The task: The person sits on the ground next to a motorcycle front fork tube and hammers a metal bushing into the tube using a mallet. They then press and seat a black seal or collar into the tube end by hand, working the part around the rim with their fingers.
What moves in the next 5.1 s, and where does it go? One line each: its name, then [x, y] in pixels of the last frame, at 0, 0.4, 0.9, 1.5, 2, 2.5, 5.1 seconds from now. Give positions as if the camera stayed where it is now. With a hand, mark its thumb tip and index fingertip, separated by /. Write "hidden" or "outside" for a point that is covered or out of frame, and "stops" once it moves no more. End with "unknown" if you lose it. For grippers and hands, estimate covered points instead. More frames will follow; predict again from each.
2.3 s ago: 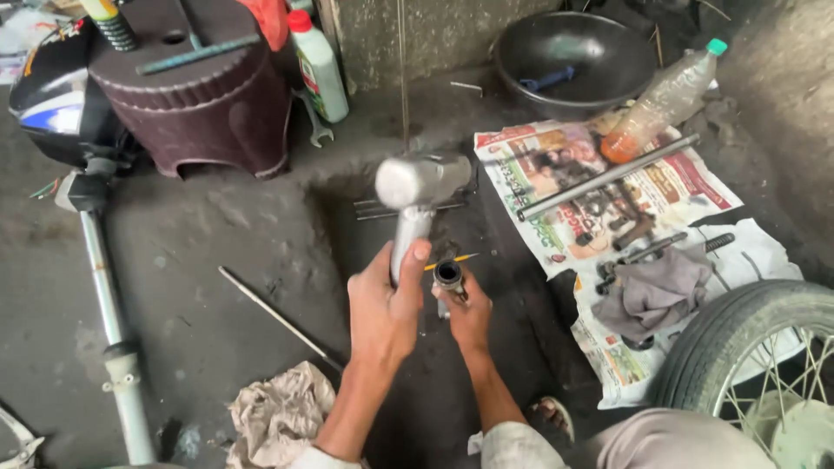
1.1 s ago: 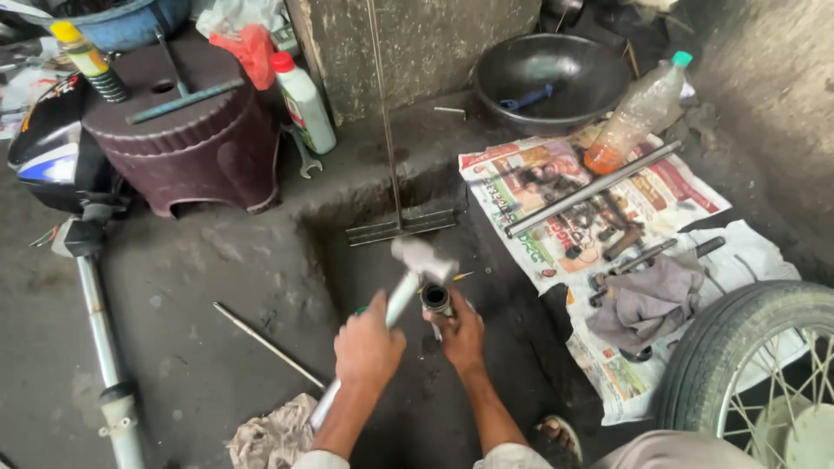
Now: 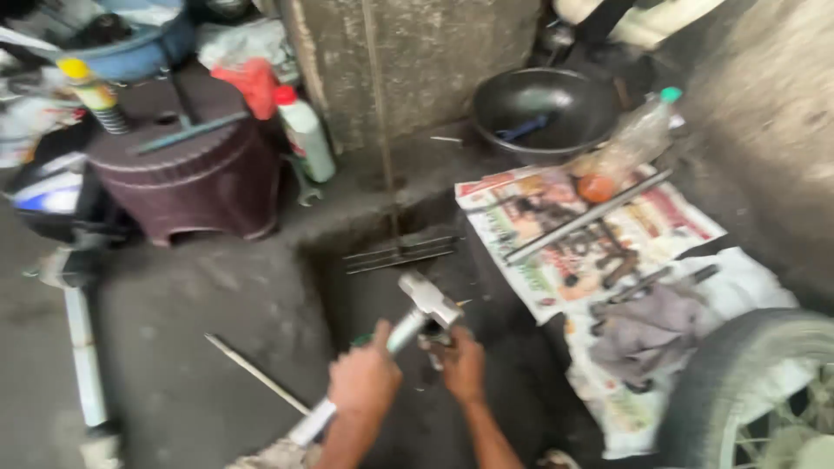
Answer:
metal hammer: [404, 332] [405, 299] [385, 392] [398, 443] stops
silver fork outer tube: [437, 341] [436, 318] [441, 318] [442, 324] [453, 327] [455, 328] [454, 320]
yellow screwdriver with green handle: [403, 303] [403, 303] [403, 303] [403, 303] [403, 303] [403, 303] [446, 398]
black rubber seal ring: [437, 304] [436, 305] [440, 305] [426, 308] hidden hidden [449, 318]
left hand: [387, 337]/[387, 298] [392, 314]/[390, 283] [392, 431]/[367, 405] [435, 314]/[437, 296] [440, 323]/[444, 299] [441, 322]/[444, 304] [438, 463]/[434, 444]
right hand: [433, 324]/[443, 302] [428, 323]/[438, 302] [429, 324]/[445, 296] [435, 333]/[448, 301] [445, 336]/[456, 303] [437, 338]/[455, 305] [442, 326]/[462, 300]

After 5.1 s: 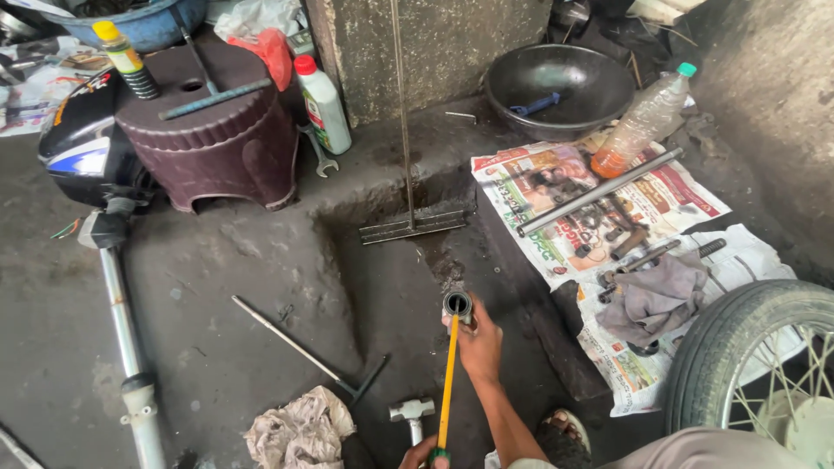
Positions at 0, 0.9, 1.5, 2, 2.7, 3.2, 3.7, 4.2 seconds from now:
silver fork outer tube: [456, 310] [459, 308] [457, 308] [460, 310] [464, 309] [451, 336] [484, 375] [451, 379]
yellow screwdriver with green handle: [448, 388] [446, 384] [432, 396] [441, 376] [379, 403] [343, 371] stops
stained beige rag: [300, 433] [300, 433] [300, 433] [300, 433] [300, 433] [300, 433] [303, 431] [419, 300]
black rubber seal ring: [457, 304] [461, 302] [454, 303] [455, 295] [376, 339] [348, 345] stops
left hand: [442, 451]/[437, 433] [442, 443]/[433, 421] [433, 452]/[420, 419] [448, 436]/[436, 415] [401, 448]/[376, 431] [403, 436]/[397, 432] [343, 427]/[334, 425] [419, 368]/[436, 347]
right hand: [445, 316]/[464, 291] [448, 312]/[465, 289] [451, 308]/[464, 284] [451, 310]/[467, 285] [454, 313]/[470, 290] [447, 320]/[462, 299] [465, 402]/[468, 347] [462, 397]/[454, 322]

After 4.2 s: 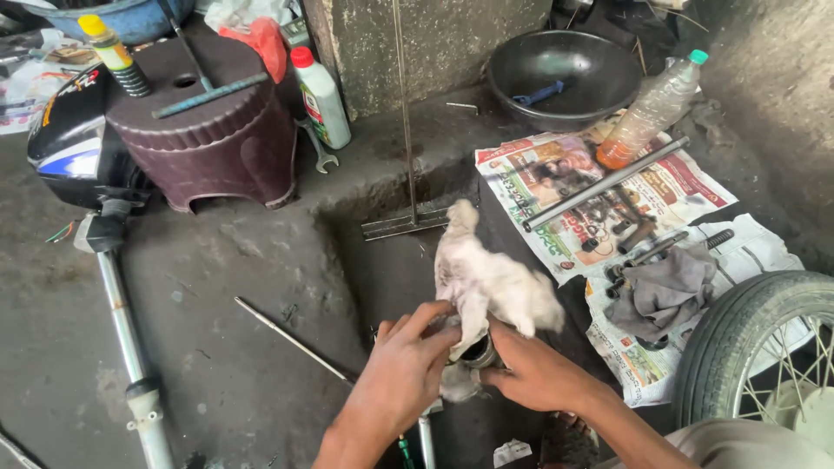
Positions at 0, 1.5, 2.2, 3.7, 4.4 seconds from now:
silver fork outer tube: [469, 362] [509, 303] [524, 312] [549, 378] [517, 311]
stained beige rag: [489, 280] [322, 383] [334, 386] stops
left hand: [442, 351]/[457, 331] [262, 354]/[240, 357] [546, 370]/[514, 323] [519, 346]/[496, 330] [528, 324]/[524, 301]
right hand: [481, 378]/[471, 306] [485, 322]/[506, 276] [507, 324]/[517, 273] [558, 412]/[574, 352] [481, 341]/[490, 304]

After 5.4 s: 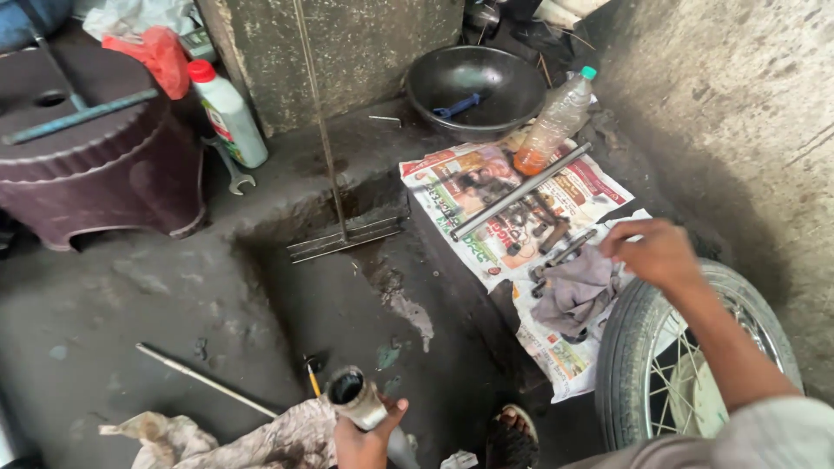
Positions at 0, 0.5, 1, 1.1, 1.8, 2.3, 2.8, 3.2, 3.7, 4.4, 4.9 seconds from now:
silver fork outer tube: [362, 404] [381, 416] [395, 424] [393, 425] [383, 422] [394, 393] [412, 383] [417, 362] [408, 351] [406, 346] [401, 345]
thin wire retaining ring: hidden hidden hidden hidden hidden hidden [432, 369] [420, 353] [409, 348] [399, 351] [390, 349]
right hand: [620, 250]/[606, 248] [542, 257]/[532, 250] [532, 247]/[532, 244] [531, 247]/[533, 244] [536, 244]/[545, 239] [515, 250]/[517, 246] [450, 359]/[450, 344] [440, 343]/[448, 326] [428, 343]/[433, 320] [416, 351]/[424, 326] [413, 354]/[400, 334]

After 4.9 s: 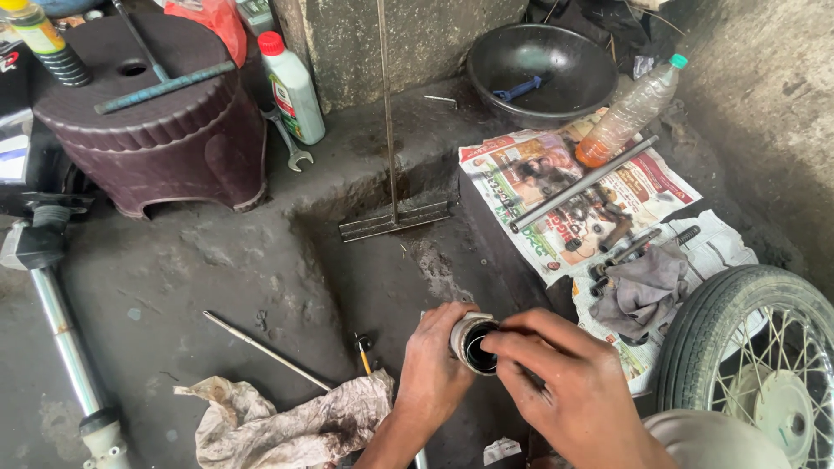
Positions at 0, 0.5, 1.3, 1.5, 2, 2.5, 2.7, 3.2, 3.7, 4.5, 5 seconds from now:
silver fork outer tube: [473, 343] [462, 346] [461, 344] [460, 344] [463, 346] [463, 351] [466, 352] [468, 354] [469, 358] [481, 376] [513, 349]
thin wire retaining ring: [481, 350] [469, 348] [467, 350] [484, 356] [474, 355] [472, 361] [477, 364] [478, 363] [478, 365] [481, 378] [528, 342]
left hand: [479, 350]/[475, 314] [470, 352]/[465, 318] [468, 353]/[461, 319] [468, 353]/[463, 320] [468, 357]/[463, 322] [465, 358]/[464, 324] [462, 360]/[465, 327] [470, 363]/[466, 323] [468, 364]/[467, 331] [476, 378]/[482, 338] [483, 359]/[483, 324]
right hand: [504, 357]/[493, 337] [480, 357]/[474, 335] [487, 353]/[482, 331] [485, 354]/[480, 337] [476, 347]/[475, 337] [473, 351]/[478, 344] [479, 358]/[480, 351] [473, 351]/[479, 339] [477, 355]/[505, 331] [475, 363]/[448, 360] [531, 327]/[499, 337]

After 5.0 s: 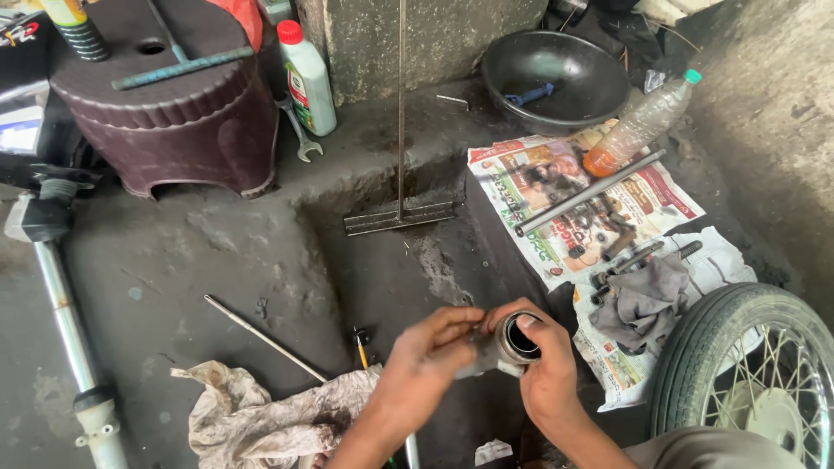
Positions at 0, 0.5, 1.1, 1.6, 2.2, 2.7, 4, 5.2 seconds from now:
silver fork outer tube: [508, 343] [521, 329] [509, 346] [517, 344] [520, 354] [524, 357] [527, 351] [531, 373]
thin wire retaining ring: [524, 336] [523, 325] [512, 345] [518, 341] [522, 354] [526, 355] [530, 350] hidden
left hand: [478, 350]/[480, 316] [506, 325]/[503, 302] [511, 367]/[500, 312] [524, 363]/[493, 319] [537, 350]/[504, 331] [529, 338]/[507, 321] [515, 337]/[509, 312] [493, 378]/[532, 348]
right hand: [527, 322]/[496, 331] [529, 317]/[513, 318] [520, 329]/[495, 333] [543, 312]/[503, 332] [547, 322]/[511, 339] [544, 342]/[511, 334] [541, 336]/[518, 330] [543, 345]/[526, 341]

